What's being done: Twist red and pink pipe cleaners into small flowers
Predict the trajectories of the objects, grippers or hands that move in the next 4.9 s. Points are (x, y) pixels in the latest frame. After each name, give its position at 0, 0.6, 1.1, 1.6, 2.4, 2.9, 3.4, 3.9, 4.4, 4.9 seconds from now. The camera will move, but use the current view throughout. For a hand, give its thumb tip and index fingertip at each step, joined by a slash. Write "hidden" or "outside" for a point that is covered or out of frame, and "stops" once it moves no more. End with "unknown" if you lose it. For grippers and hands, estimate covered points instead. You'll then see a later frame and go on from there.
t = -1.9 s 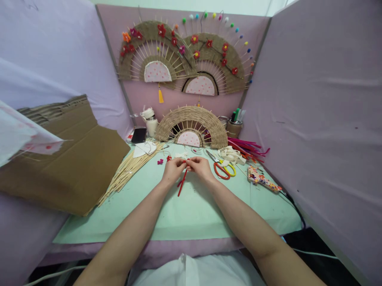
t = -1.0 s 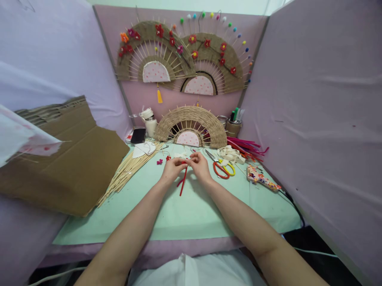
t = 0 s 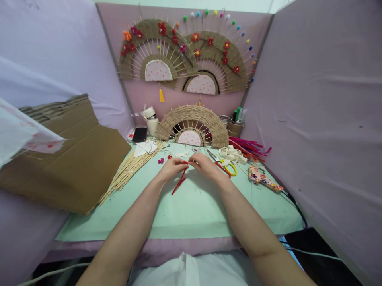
red pipe cleaner: (182, 175) (188, 163) (190, 162) (181, 173) (190, 163) (182, 174) (183, 174) (187, 172) (189, 173) (188, 178)

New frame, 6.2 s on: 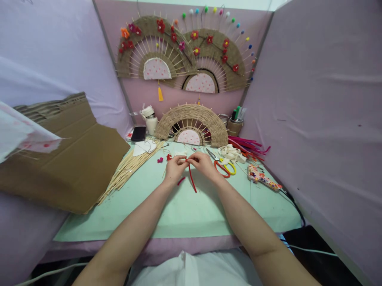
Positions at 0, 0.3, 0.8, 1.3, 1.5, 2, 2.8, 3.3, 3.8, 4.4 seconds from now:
red pipe cleaner: (190, 171) (189, 170) (188, 171) (188, 162) (186, 160) (186, 158) (188, 157) (188, 159) stops

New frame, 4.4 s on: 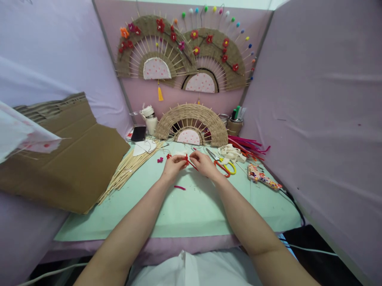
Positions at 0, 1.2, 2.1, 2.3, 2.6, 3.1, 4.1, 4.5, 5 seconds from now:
right hand: (191, 159)/(189, 159) (190, 161)/(189, 162) (192, 158)/(190, 160) (191, 156)/(189, 157) (192, 155)/(191, 151) (192, 158)/(186, 158) stops

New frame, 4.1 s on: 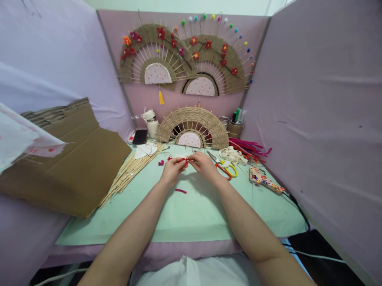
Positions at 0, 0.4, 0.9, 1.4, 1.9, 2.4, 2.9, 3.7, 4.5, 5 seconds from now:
right hand: (189, 161)/(187, 161) (190, 161)/(186, 163) (189, 162)/(187, 163) (190, 163)/(190, 165) (191, 159)/(192, 162) (190, 162)/(189, 164) (191, 161)/(192, 165) (192, 162)/(194, 165) (188, 163)/(185, 162) (193, 157)/(191, 158)

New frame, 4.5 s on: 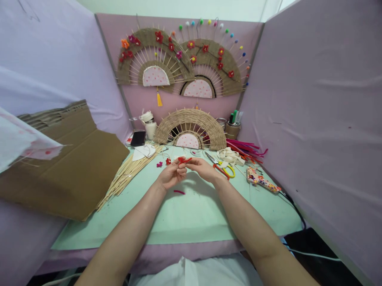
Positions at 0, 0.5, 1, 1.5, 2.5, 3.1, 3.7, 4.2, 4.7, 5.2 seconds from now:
red pipe cleaner: (183, 160) (183, 159) (182, 161) (180, 161) (183, 162) (187, 169) (187, 164) stops
left hand: (183, 164)/(183, 158) (181, 160)/(180, 159) (180, 161)/(178, 159) (180, 163)/(178, 159) (184, 162)/(184, 162) (189, 168)/(186, 169) (187, 166)/(186, 163) stops
right hand: (187, 164)/(183, 163) (191, 158)/(189, 159) (191, 157)/(190, 158) (188, 161)/(187, 163) (188, 160)/(189, 158) (188, 164)/(189, 167) (192, 162)/(192, 163) (192, 164)/(190, 166) (192, 161)/(191, 164) (193, 161)/(192, 163)

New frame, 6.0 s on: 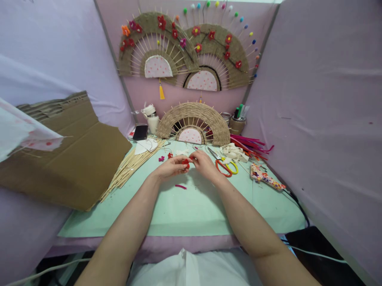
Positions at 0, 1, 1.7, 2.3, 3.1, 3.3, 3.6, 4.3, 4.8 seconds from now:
left hand: (189, 166)/(191, 162) (189, 159)/(187, 158) (191, 159)/(189, 157) (190, 160)/(190, 159) (190, 164)/(193, 163) (190, 164)/(193, 162) (190, 161)/(189, 161) stops
right hand: (193, 159)/(190, 161) (193, 155)/(190, 157) (193, 154)/(194, 150) (194, 156)/(188, 154) (194, 162)/(191, 164) (194, 162)/(192, 165) (193, 160)/(190, 158) stops

